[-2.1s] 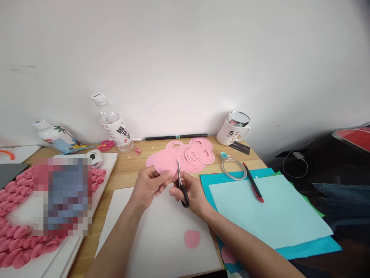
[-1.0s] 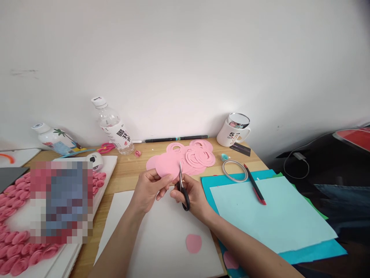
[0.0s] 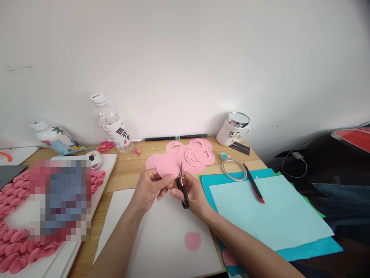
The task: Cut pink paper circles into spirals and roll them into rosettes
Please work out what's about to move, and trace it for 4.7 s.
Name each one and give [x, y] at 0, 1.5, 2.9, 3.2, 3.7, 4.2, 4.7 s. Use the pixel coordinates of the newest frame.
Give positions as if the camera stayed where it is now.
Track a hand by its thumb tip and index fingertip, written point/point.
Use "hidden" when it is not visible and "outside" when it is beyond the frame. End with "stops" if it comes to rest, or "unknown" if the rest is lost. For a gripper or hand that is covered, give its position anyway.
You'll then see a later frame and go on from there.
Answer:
left hand: [174, 176]/[169, 184] [173, 176]/[170, 183] [175, 176]/[169, 185] [173, 176]/[170, 183] [173, 175]/[168, 183] [170, 173]/[166, 180] [169, 169]/[165, 176]

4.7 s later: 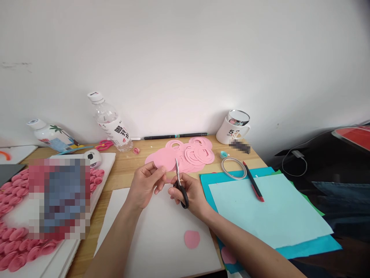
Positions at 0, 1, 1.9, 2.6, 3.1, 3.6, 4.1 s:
left hand: [168, 167]/[164, 175] [172, 173]/[172, 179] [169, 170]/[165, 177] [172, 173]/[170, 180] [172, 172]/[166, 178] [169, 169]/[164, 176] [173, 173]/[166, 183]

